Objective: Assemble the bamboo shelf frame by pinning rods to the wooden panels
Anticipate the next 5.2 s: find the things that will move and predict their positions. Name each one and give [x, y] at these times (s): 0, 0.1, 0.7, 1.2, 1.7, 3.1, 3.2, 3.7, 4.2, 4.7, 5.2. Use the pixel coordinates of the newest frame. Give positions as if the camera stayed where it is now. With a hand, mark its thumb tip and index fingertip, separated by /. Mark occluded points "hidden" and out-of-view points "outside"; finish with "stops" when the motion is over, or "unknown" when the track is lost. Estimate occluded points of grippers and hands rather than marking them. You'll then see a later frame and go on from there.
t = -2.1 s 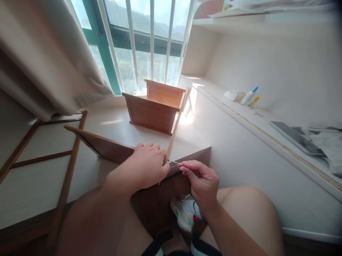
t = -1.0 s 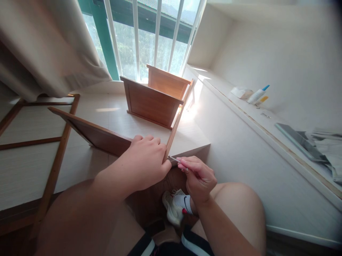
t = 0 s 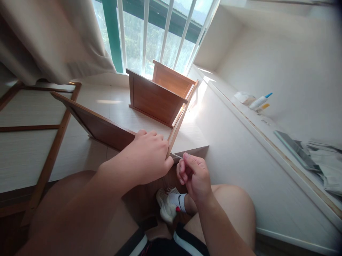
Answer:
right hand: [185, 153]/[182, 172] [185, 153]/[183, 172] [185, 156]/[182, 171] [185, 160]/[181, 174] [184, 161]/[182, 174] [184, 154]/[183, 173] [184, 154]/[184, 173] [185, 154]/[186, 174] [185, 155]/[183, 173] [183, 159]/[182, 173] [182, 161]/[179, 166]

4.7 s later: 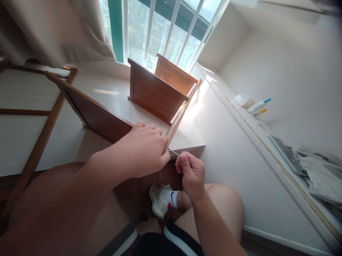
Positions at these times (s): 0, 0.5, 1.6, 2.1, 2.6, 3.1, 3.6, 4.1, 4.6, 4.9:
right hand: [182, 156]/[178, 169] [180, 158]/[176, 162] [181, 151]/[182, 171] [184, 152]/[183, 170] [182, 154]/[180, 171] [180, 156]/[175, 166] [181, 150]/[182, 170] [185, 153]/[184, 173] [182, 154]/[179, 172] [181, 154]/[178, 169]

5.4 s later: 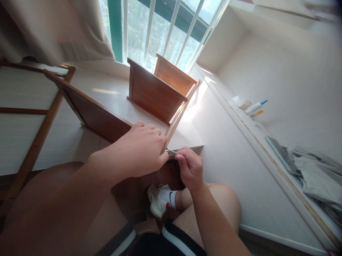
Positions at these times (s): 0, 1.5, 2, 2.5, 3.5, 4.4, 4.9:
right hand: [179, 155]/[175, 163] [177, 152]/[176, 169] [180, 153]/[176, 171] unknown

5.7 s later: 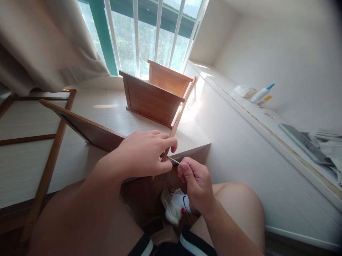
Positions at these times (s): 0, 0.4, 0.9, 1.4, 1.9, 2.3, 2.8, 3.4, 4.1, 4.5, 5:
right hand: [183, 165]/[182, 179] [182, 166]/[179, 170] [182, 165]/[178, 168] [182, 164]/[179, 171] [182, 159]/[180, 178] [183, 159]/[181, 176] [182, 164]/[181, 176] [181, 165]/[181, 175] [182, 163]/[180, 176] [183, 159]/[180, 178] [183, 156]/[182, 176]

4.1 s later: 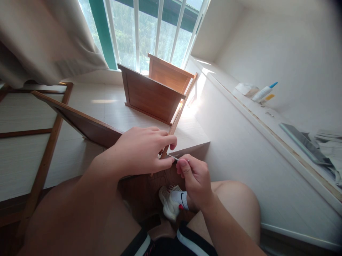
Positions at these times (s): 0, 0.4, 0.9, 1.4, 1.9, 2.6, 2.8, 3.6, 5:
right hand: [181, 160]/[179, 173] [182, 157]/[179, 175] [182, 154]/[181, 174] [185, 155]/[185, 174] [182, 158]/[181, 176] [181, 162]/[180, 170] [182, 161]/[180, 168] [181, 160]/[178, 165] [182, 154]/[182, 174]

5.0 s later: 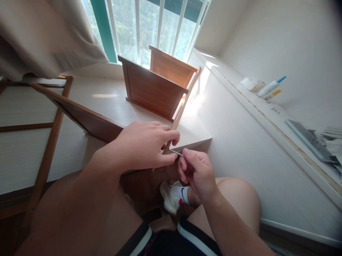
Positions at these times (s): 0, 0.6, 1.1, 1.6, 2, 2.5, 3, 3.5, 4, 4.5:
right hand: [184, 149]/[184, 169] [185, 151]/[186, 172] [185, 151]/[185, 171] [184, 155]/[182, 172] [182, 159]/[182, 166] [184, 150]/[184, 171] [183, 150]/[187, 172] [188, 153]/[187, 172] [183, 154]/[182, 170] [183, 154]/[180, 166]

